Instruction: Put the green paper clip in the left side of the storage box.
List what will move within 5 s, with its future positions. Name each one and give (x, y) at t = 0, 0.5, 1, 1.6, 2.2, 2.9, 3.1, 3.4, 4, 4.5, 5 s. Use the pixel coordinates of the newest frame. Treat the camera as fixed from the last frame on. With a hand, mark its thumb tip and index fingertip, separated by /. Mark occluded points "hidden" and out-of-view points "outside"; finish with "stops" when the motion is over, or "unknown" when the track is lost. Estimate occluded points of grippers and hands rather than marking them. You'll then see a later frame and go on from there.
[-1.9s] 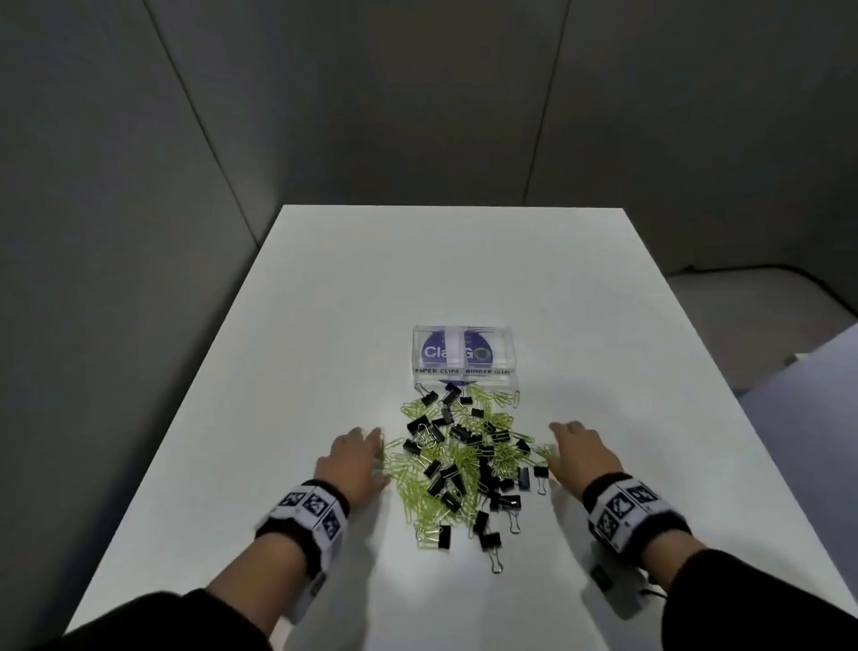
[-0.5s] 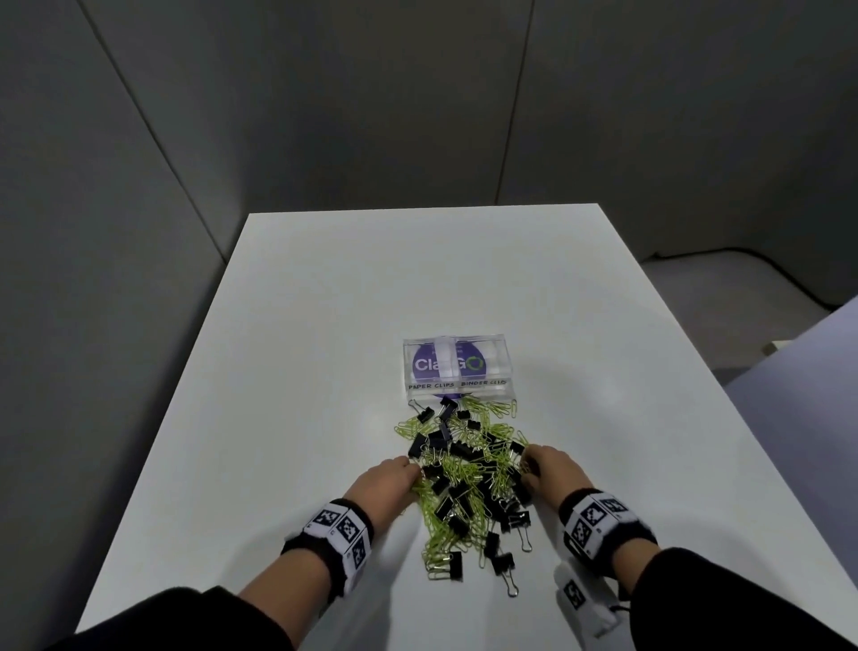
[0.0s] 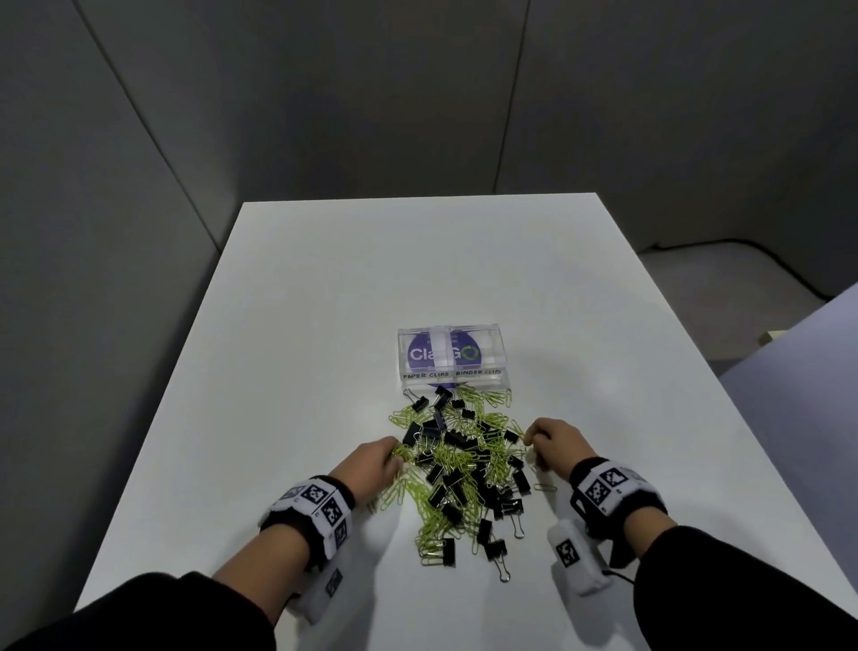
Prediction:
bunch of green paper clips: hidden hidden hidden (402, 439) (404, 339) (430, 361) stops
left hand: (404, 453)/(398, 463) (407, 438)/(393, 461) (392, 416)/(390, 441) (408, 429)/(402, 455) (392, 333)/(409, 336) (446, 373)/(442, 384) (424, 404)/(438, 383) (420, 428)/(435, 401) (425, 408)/(437, 398) (448, 435)/(455, 409) (433, 403)/(437, 398)
right hand: (540, 437)/(526, 447) (530, 412)/(520, 413) (496, 415)/(485, 403) (501, 425)/(498, 421) (437, 336)/(431, 343) (505, 397)/(497, 391) (472, 408)/(457, 382) (476, 430)/(447, 394) (489, 417)/(475, 397) (482, 426)/(471, 420) (480, 424)/(470, 421)

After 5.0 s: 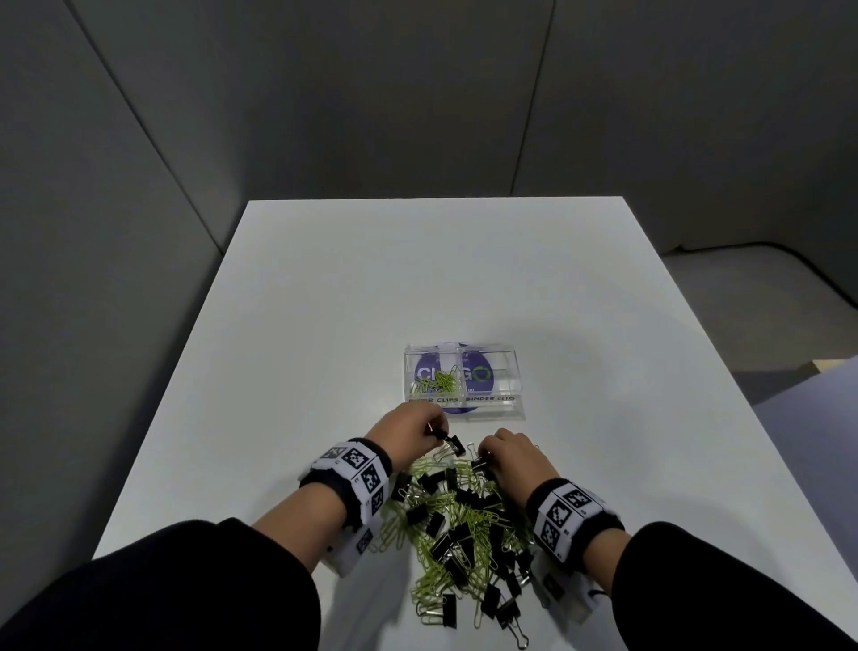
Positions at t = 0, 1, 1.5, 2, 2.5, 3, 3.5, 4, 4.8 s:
black binder clip: hidden (407, 481) (409, 489) (390, 426) stops
black binder clip: hidden (451, 448) (463, 452) (512, 421) (516, 434) stops
bunch of green paper clips: hidden hidden hidden hidden hidden hidden hidden (496, 467) (439, 372)
left hand: (439, 433)/(444, 427) (404, 475)/(418, 441) (419, 493)/(422, 464) (405, 427)/(400, 421) (410, 494)/(421, 448) (428, 509)/(434, 473) (427, 487)/(430, 471) (425, 472)/(427, 466) (413, 407)/(417, 400)
right hand: (490, 456)/(479, 451) (469, 446)/(457, 434) (492, 451)/(469, 437) (517, 420)/(515, 416) (502, 477)/(477, 440) (495, 477)/(481, 452) (498, 469)/(486, 451) (502, 465)/(495, 464) (439, 364)/(431, 358)

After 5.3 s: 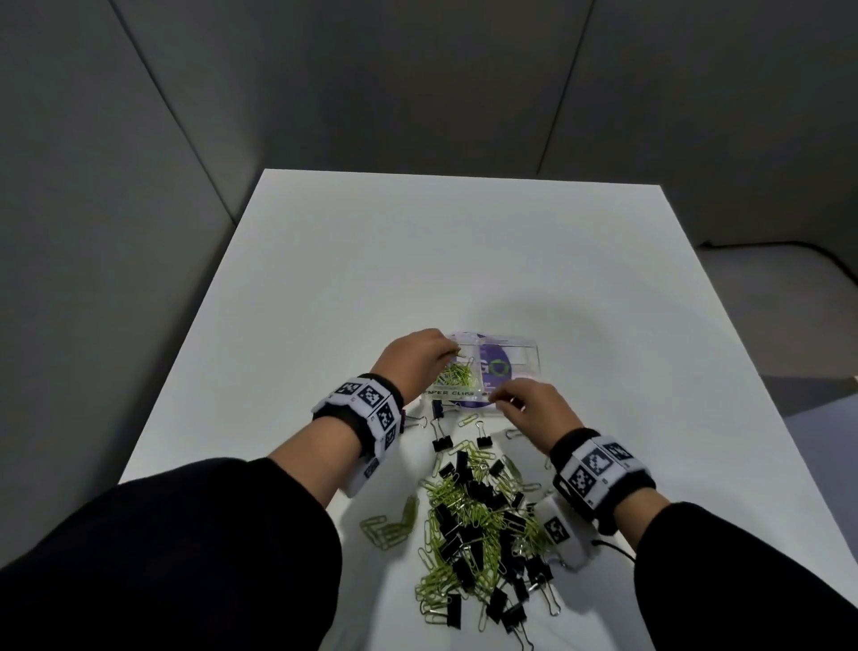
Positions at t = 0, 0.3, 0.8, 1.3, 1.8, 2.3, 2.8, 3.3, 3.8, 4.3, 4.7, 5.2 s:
left hand: (454, 351)/(459, 344) (458, 420)/(465, 411) (433, 435)/(442, 422) (471, 469)/(467, 442) (469, 468)/(462, 460) (422, 417)/(422, 409) (463, 482)/(470, 459) (427, 441)/(425, 426) (425, 415)/(420, 409) (425, 412)/(420, 413) (440, 455)/(453, 439) (428, 432)/(426, 414)
right hand: (498, 399)/(488, 398) (494, 445)/(479, 428) (506, 430)/(502, 418) (504, 494)/(484, 454) (479, 504)/(484, 470) (489, 469)/(490, 451) (485, 490)/(479, 469) (478, 499)/(472, 477) (506, 432)/(507, 429) (490, 484)/(481, 470) (469, 482)/(460, 467) (483, 474)/(466, 445)

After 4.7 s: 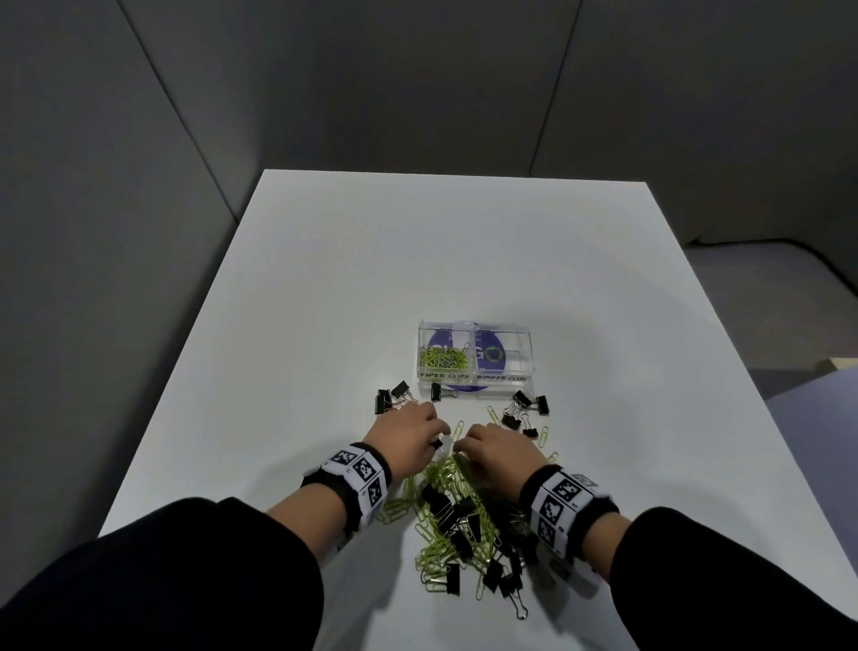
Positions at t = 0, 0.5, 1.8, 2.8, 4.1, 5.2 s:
left hand: (438, 435)/(450, 421) (427, 412)/(424, 396) (442, 457)/(436, 440) (439, 496)/(440, 465) (394, 504)/(404, 466) (431, 484)/(437, 472)
right hand: (466, 459)/(458, 446) (479, 452)/(462, 426) (485, 448)/(493, 439) (452, 505)/(461, 485) (467, 483)/(454, 466) (466, 493)/(457, 473)

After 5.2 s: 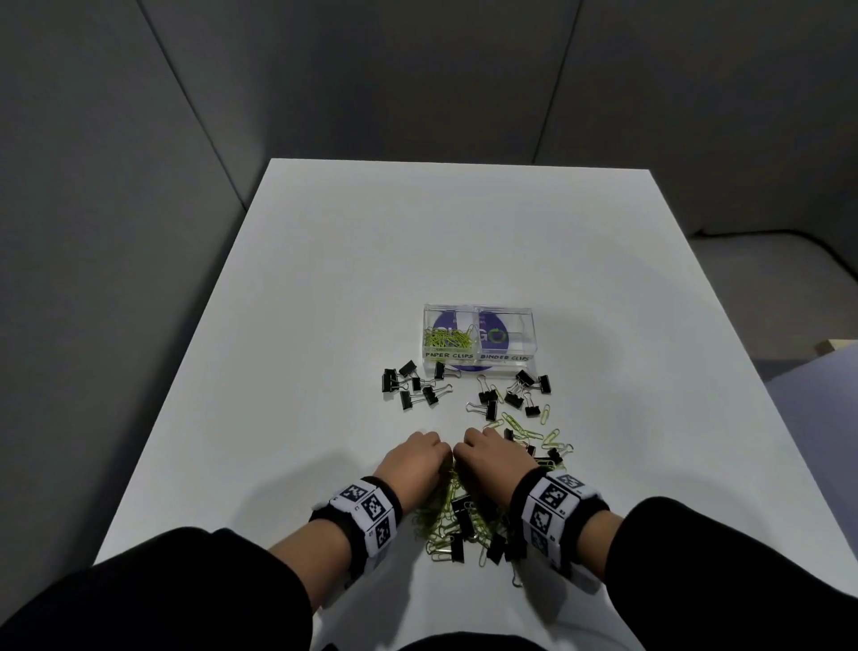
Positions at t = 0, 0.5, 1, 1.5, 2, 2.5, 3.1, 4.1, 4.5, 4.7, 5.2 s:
bunch of green paper clips: hidden (476, 445) (461, 318) (458, 336) (458, 336) hidden hidden hidden hidden hidden hidden
bunch of green paper clips: hidden (439, 461) (428, 340) (457, 336) (445, 338) hidden hidden hidden hidden hidden hidden
left hand: (435, 458)/(441, 448) (443, 450)/(446, 442) (427, 343)/(427, 339) (455, 328)/(459, 325) (475, 438)/(498, 423) (437, 491)/(431, 476) (479, 528)/(481, 482) (442, 477)/(452, 472) (455, 483)/(449, 482) (445, 486)/(456, 487) (460, 544)/(449, 516)
right hand: (469, 466)/(460, 448) (480, 441)/(471, 437) (466, 315)/(456, 314) (511, 357)/(503, 349) (579, 442)/(581, 440) (529, 459)/(528, 446) (556, 499)/(554, 488) (565, 508)/(579, 514) (561, 494)/(560, 493) (582, 520)/(562, 522) (536, 550)/(553, 533)

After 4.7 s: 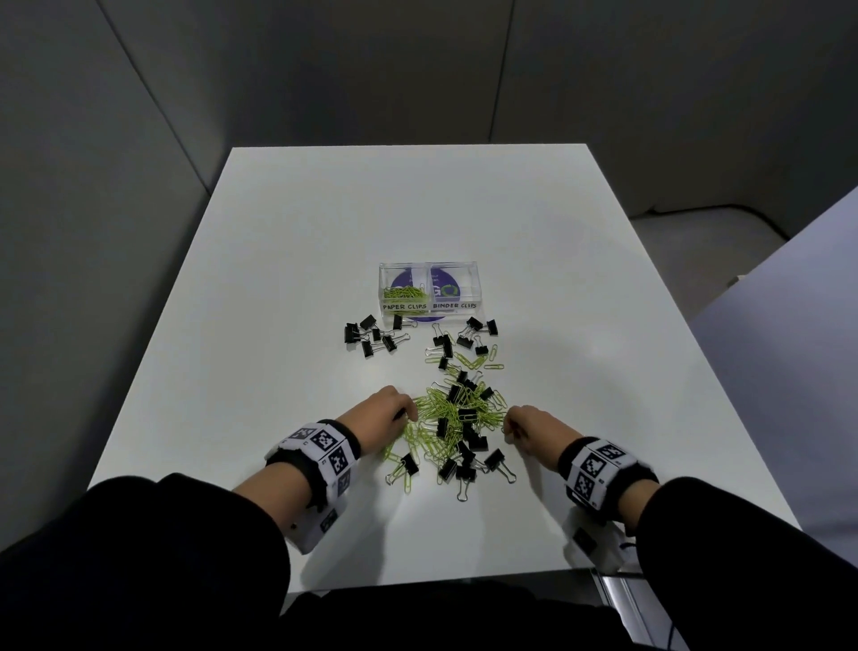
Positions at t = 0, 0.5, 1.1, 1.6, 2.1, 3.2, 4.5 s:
black binder clip: (409, 464) (411, 455) (402, 407) hidden hidden hidden hidden
left hand: (402, 412)/(414, 415) (419, 462)/(409, 442) (412, 408)/(408, 402) (445, 463)/(445, 439) (445, 461)/(437, 446) (410, 335)/(414, 320) (441, 406)/(445, 399)
right hand: (525, 432)/(508, 437) (486, 461)/(500, 445) (485, 445)/(483, 454) (469, 475)/(458, 452) (469, 465)/(467, 455) (458, 320)/(453, 310) (505, 416)/(494, 407)

